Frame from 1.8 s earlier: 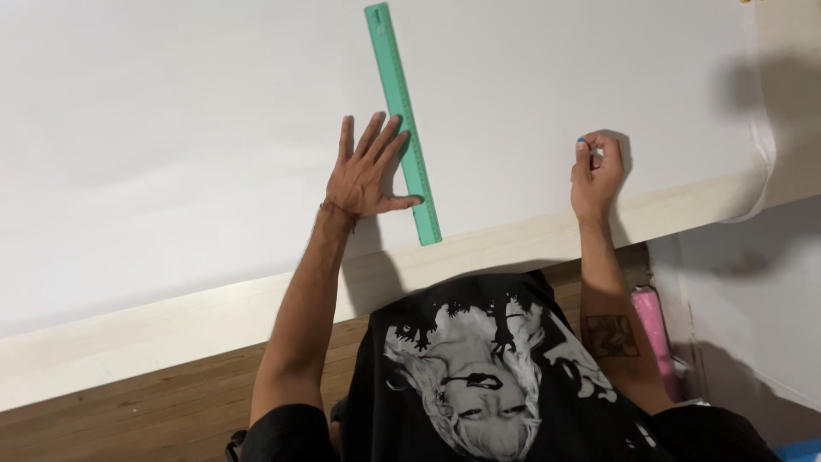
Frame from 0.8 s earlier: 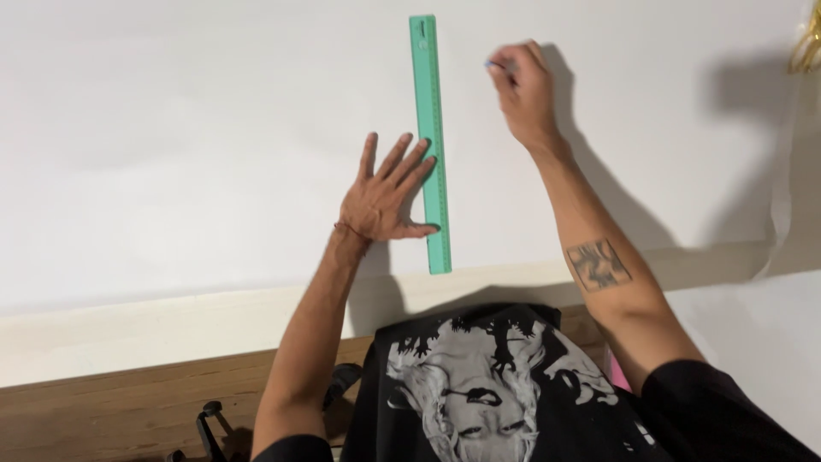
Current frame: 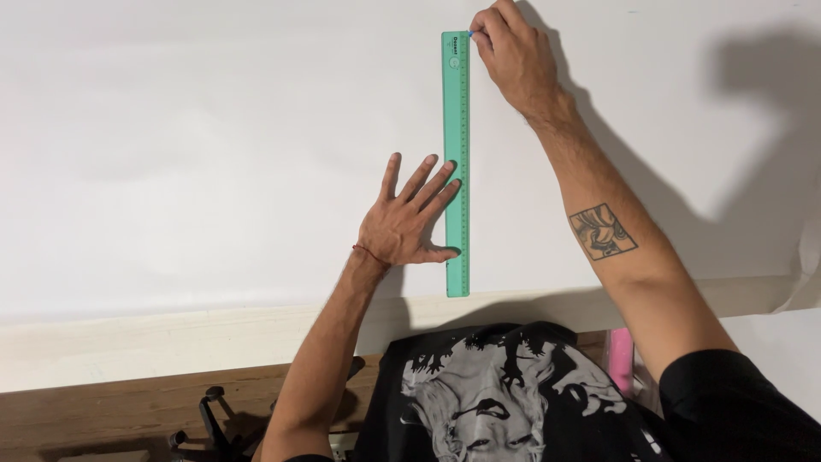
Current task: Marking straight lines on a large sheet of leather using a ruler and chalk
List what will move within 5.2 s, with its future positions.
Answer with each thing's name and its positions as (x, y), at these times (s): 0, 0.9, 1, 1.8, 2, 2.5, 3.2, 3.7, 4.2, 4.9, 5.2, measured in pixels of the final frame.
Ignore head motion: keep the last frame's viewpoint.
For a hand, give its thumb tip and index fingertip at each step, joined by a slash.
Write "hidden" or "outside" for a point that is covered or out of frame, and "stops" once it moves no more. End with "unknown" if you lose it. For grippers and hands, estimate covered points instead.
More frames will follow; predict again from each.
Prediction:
green plastic ruler: (457, 167) (457, 160) (457, 157) (457, 154) (457, 154) (458, 154) (454, 154) (454, 156) (453, 156) (333, 175) (291, 191)
small blue chalk piece: (472, 33) (471, 35) (471, 35) (471, 35) (471, 34) (473, 21) (478, 18) (474, 18) (477, 17) (569, 207) (555, 202)
left hand: (462, 259)/(458, 180) (466, 248)/(459, 172) (464, 246)/(459, 170) (463, 244)/(458, 168) (463, 246)/(459, 168) (464, 246)/(458, 168) (465, 249)/(455, 172) (463, 249)/(456, 171) (460, 248)/(455, 168) (358, 253)/(340, 180) (318, 266)/(294, 194)
right hand: (477, 32)/(481, 33) (475, 35)/(477, 33) (476, 36)/(476, 32) (475, 37)/(475, 32) (475, 35)/(477, 32) (477, 20)/(482, 22) (479, 13)/(484, 16) (474, 11)/(479, 16) (484, 14)/(486, 15) (575, 211)/(574, 207) (560, 205)/(560, 199)

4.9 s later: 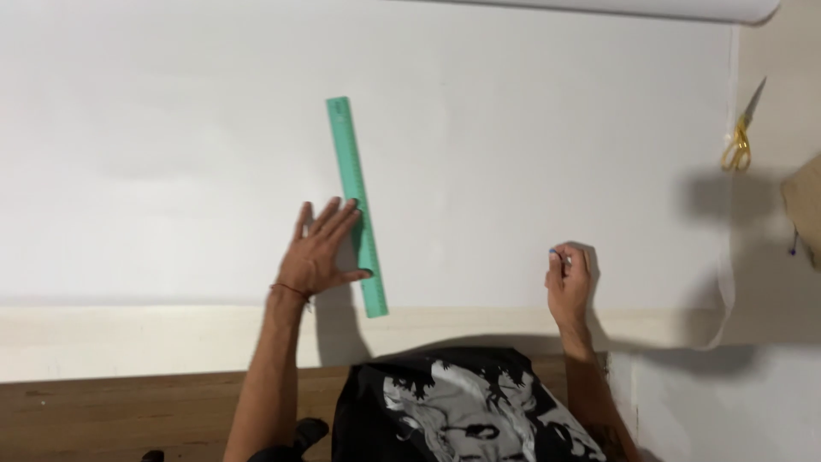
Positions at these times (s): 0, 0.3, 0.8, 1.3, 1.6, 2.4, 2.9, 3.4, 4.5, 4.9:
green plastic ruler: (357, 208) (318, 220) (324, 218) (325, 214) stops
small blue chalk piece: (553, 252) (541, 246) (557, 280) (552, 289) (553, 288) (555, 287) (394, 162) (346, 113) stops
left hand: (370, 278)/(362, 212) (332, 289)/(320, 223) (328, 289)/(327, 219) (327, 290)/(327, 222) (327, 289)/(327, 223) (325, 288)/(327, 219) (322, 288)/(324, 221) (320, 289)/(323, 222) (324, 286)/(324, 222) (323, 281)/(323, 216)
right hand: (558, 255)/(558, 251) (545, 249)/(545, 244) (563, 283)/(564, 280) (557, 292)/(556, 289) (556, 292)/(556, 290) (558, 295)/(557, 292) (400, 167)/(395, 164) (348, 114)/(349, 113) stops

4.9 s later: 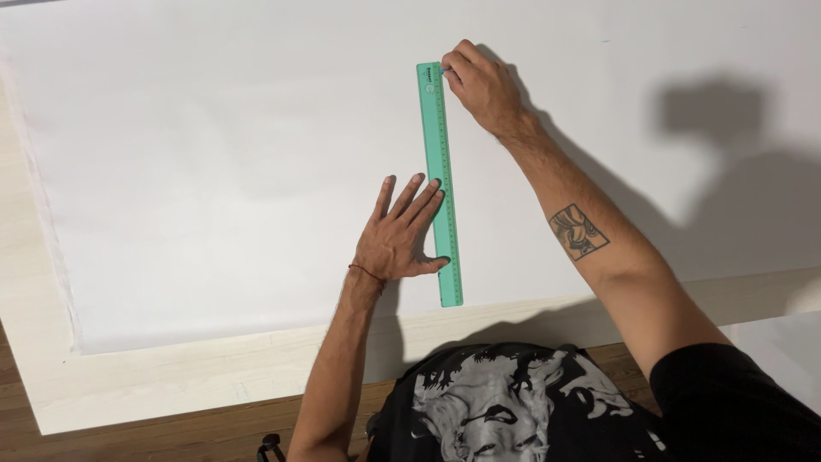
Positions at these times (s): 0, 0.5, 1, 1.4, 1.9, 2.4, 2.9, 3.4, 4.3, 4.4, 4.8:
green plastic ruler: (440, 185) (441, 181) (440, 181) (441, 182) (436, 185) (434, 183) (434, 184) (437, 187) (346, 232) (338, 235) (291, 224)
small blue chalk piece: (445, 71) (445, 72) (444, 71) (445, 60) (445, 61) (449, 57) (444, 58) (453, 58) (523, 260) (508, 262) (428, 276)
left hand: (452, 262)/(441, 192) (452, 258)/(441, 188) (453, 257)/(441, 188) (453, 258)/(440, 188) (453, 263)/(437, 192) (452, 262)/(435, 189) (452, 263)/(435, 190) (452, 263)/(437, 189) (371, 299)/(347, 231) (361, 301)/(337, 233) (313, 294)/(295, 222)
right hand: (448, 72)/(447, 70) (447, 72)/(447, 70) (449, 69)/(447, 70) (447, 62)/(449, 59) (450, 56)/(452, 62) (453, 56)/(457, 59) (453, 53)/(457, 61) (459, 54)/(459, 60) (521, 262)/(521, 259) (505, 269)/(506, 262) (434, 276)/(435, 271)

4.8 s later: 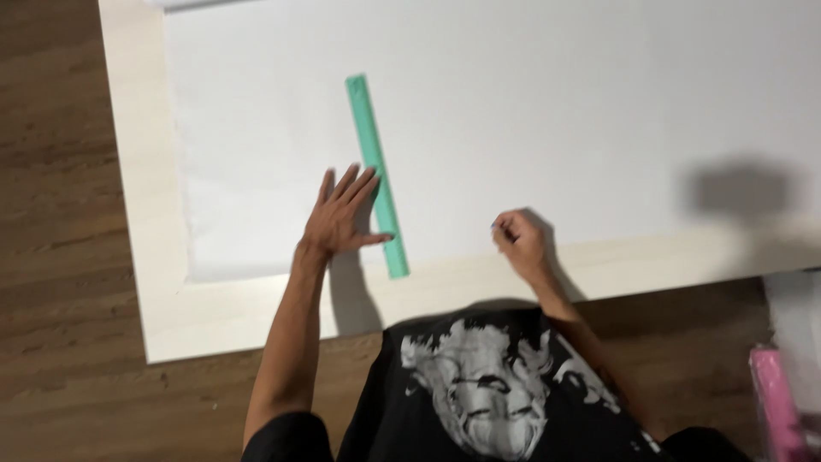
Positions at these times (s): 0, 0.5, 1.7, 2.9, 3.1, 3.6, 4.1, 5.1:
green plastic ruler: (377, 176) (382, 163) (377, 162) (376, 165) (376, 165) (375, 163) (375, 159) (375, 154)
small blue chalk piece: (495, 227) (507, 221) (426, 111) (386, 71) (386, 71) (385, 71) (386, 72) (386, 63)
left hand: (393, 239)/(379, 176) (397, 230)/(387, 166) (387, 233)/(380, 167) (387, 235)/(377, 170) (388, 234)/(377, 170) (386, 232)/(376, 169) (386, 227)/(376, 165) (387, 223)/(376, 160)
right hand: (501, 226)/(501, 222) (510, 223)/(510, 218) (427, 113)/(431, 110) (387, 71)/(388, 70) (387, 71)/(388, 71) (387, 70)/(388, 71) (388, 71)/(389, 71) (388, 62)/(387, 62)

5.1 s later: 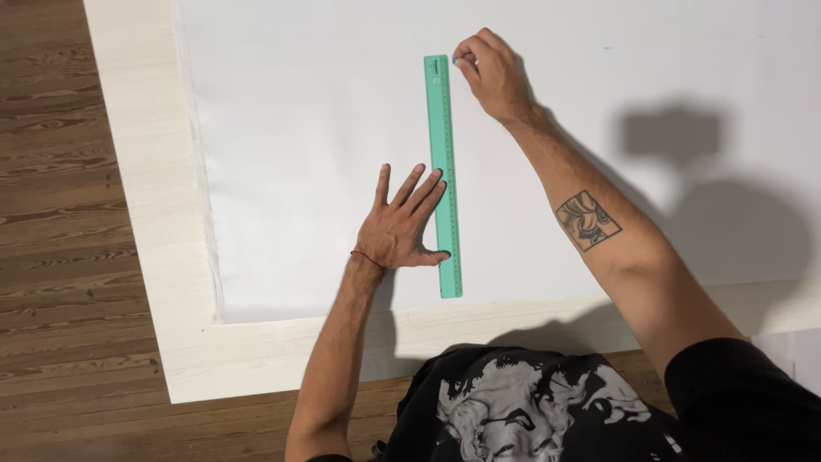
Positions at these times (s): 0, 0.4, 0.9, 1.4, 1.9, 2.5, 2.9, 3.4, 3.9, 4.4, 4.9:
green plastic ruler: (444, 177) (443, 177) (438, 177) (437, 176) (438, 177) (436, 183) (325, 192) (309, 196) (307, 194) (302, 201) (299, 200)
small blue chalk piece: (455, 60) (451, 58) (450, 58) (459, 57) (451, 52) (561, 190) (503, 234) (461, 238) (462, 230) (341, 113) (320, 79)
left hand: (455, 259)/(444, 183) (454, 259)/(443, 183) (453, 259)/(438, 184) (453, 257)/(438, 183) (451, 259)/(438, 182) (448, 255)/(438, 184) (342, 267)/(328, 192) (324, 272)/(314, 198) (324, 274)/(313, 199) (313, 282)/(304, 204) (308, 286)/(303, 207)
right hand: (458, 59)/(457, 59) (454, 57)/(454, 57) (456, 55)/(454, 57) (466, 58)/(465, 57) (462, 50)/(462, 57) (566, 189)/(567, 183) (504, 240)/(510, 235) (464, 238)/(469, 231) (462, 233)/(466, 225) (342, 116)/(342, 115) (322, 79)/(321, 79)

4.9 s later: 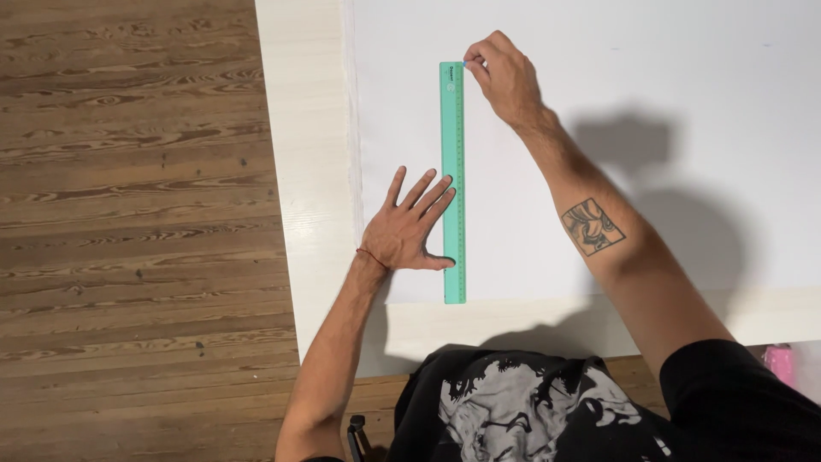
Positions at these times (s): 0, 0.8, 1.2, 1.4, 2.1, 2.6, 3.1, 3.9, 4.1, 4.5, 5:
green plastic ruler: (453, 184) (453, 182) (452, 176) (452, 176) (452, 177) (437, 181) (437, 180) (438, 180) (438, 181) (455, 192) (629, 206)
small blue chalk piece: (467, 64) (465, 64) (464, 65) (464, 66) (464, 54) (463, 53) (459, 54) (464, 52) (451, 51) (580, 176) (725, 269)
left hand: (459, 269)/(454, 191) (461, 264)/(453, 187) (459, 257)/(452, 181) (459, 257)/(451, 179) (459, 257)/(452, 180) (456, 261)/(438, 186) (456, 261)/(438, 185) (457, 258)/(439, 185) (458, 258)/(442, 186) (485, 263)/(458, 192) (638, 279)/(643, 220)
right hand: (469, 64)/(469, 64) (466, 66)/(468, 65) (468, 67)/(466, 65) (467, 68)/(466, 65) (467, 53)/(469, 54) (464, 50)/(466, 51) (459, 54)/(461, 53) (467, 52)/(468, 51) (455, 54)/(457, 47) (589, 157)/(584, 165) (735, 274)/(731, 270)

